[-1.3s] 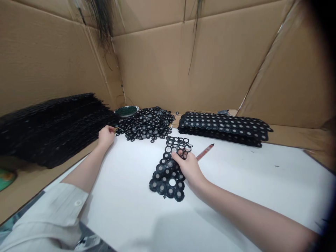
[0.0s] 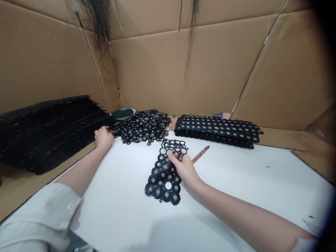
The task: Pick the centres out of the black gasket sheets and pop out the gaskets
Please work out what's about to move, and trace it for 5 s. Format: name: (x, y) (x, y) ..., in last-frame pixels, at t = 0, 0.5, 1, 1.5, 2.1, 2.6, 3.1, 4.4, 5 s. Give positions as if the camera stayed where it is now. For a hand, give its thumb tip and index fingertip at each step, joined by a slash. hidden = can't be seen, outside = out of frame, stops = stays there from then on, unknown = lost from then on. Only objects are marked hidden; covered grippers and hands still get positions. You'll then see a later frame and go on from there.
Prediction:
black perforated gasket sheet: (165, 173) (170, 166) (164, 169) (164, 166) (163, 165) (165, 164) (164, 166) (171, 162) (168, 162)
right hand: (170, 152)/(172, 159) (176, 147)/(172, 152) (165, 159)/(164, 157) (164, 158)/(164, 156) (169, 150)/(170, 159) (169, 151)/(169, 158) (167, 153)/(165, 156) (174, 148)/(173, 153) (171, 150)/(174, 155)

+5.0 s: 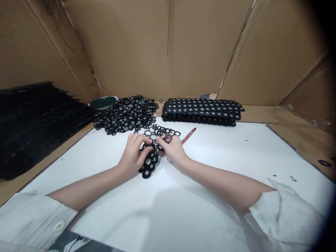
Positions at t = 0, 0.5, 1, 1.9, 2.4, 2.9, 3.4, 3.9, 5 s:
black perforated gasket sheet: (154, 149) (156, 148) (152, 149) (157, 144) (156, 138) (157, 146) (156, 143) (155, 146) (157, 148)
left hand: (149, 147)/(151, 145) (153, 153)/(154, 148) (139, 139)/(140, 135) (155, 159)/(164, 152) (141, 139)/(142, 136) (148, 148)/(152, 143) (148, 147)/(151, 142) (135, 135)/(133, 130) (151, 153)/(159, 148)

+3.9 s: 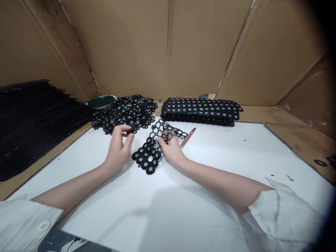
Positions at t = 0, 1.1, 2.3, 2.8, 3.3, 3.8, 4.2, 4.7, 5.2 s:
handful of small black gaskets: (128, 132) hidden hidden hidden hidden (118, 125) (112, 124) (98, 124) hidden
left hand: (134, 135)/(132, 129) (150, 153)/(158, 148) (147, 145)/(148, 141) (148, 150)/(153, 139) (147, 150)/(155, 141) (124, 125)/(120, 123) (115, 125)/(110, 122) (100, 127)/(100, 120) (95, 124)/(94, 115)
right hand: (159, 138)/(164, 136) (153, 138)/(154, 140) (154, 137)/(161, 138) (154, 137)/(160, 138) (154, 136)/(160, 139) (157, 136)/(162, 138) (155, 136)/(158, 135) stops

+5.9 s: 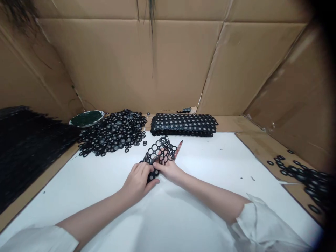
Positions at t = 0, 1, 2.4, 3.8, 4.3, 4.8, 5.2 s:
black perforated gasket sheet: (157, 157) (154, 160) (147, 157) (153, 184) (149, 185) stops
left hand: (155, 176)/(153, 172) (128, 154)/(130, 158) (129, 163)/(134, 157) (142, 165)/(142, 169) (123, 150)/(125, 156) (139, 161)/(142, 163) (137, 160)/(138, 160)
right hand: (154, 163)/(157, 157) (154, 166)/(158, 161) (145, 173)/(146, 166) (145, 167)/(146, 175) (146, 169)/(144, 174) (145, 169)/(144, 175) (143, 169)/(144, 170)

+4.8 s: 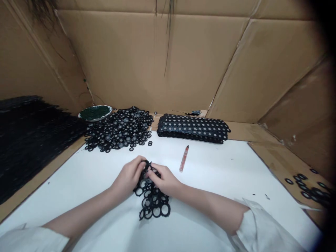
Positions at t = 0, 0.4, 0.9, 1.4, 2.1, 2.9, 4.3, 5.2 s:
handful of small black gaskets: hidden hidden hidden hidden hidden (124, 152) hidden (133, 159)
left hand: (144, 162)/(146, 164) (141, 161)/(143, 161) (136, 155)/(138, 160) (146, 169)/(147, 164) (145, 165)/(148, 167) (127, 154)/(130, 159) (141, 168)/(143, 158) (139, 157)/(134, 165)
right hand: (149, 172)/(148, 177) (147, 171)/(148, 172) (149, 171)/(147, 171) (150, 167)/(152, 168) (149, 172)/(150, 168) (150, 174)/(148, 173) (149, 173)/(147, 173) (151, 169)/(152, 172)

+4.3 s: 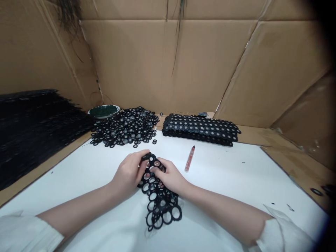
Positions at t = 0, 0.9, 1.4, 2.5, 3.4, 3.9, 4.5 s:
black perforated gasket sheet: (159, 192) (159, 194) (161, 193) (158, 185) (158, 187) stops
handful of small black gaskets: hidden (136, 152) (144, 156) (142, 154) (146, 160) (120, 143) (148, 161)
left hand: (144, 162)/(147, 153) (142, 150)/(137, 158) (145, 153)/(138, 164) (145, 157)/(145, 153) (149, 163)/(149, 160) (126, 143)/(129, 146) (151, 165)/(152, 160)
right hand: (152, 168)/(150, 168) (154, 164)/(155, 168) (158, 163)/(159, 164) (157, 165)/(161, 162) (159, 168)/(160, 165) (161, 168)/(164, 159) (155, 167)/(154, 167)

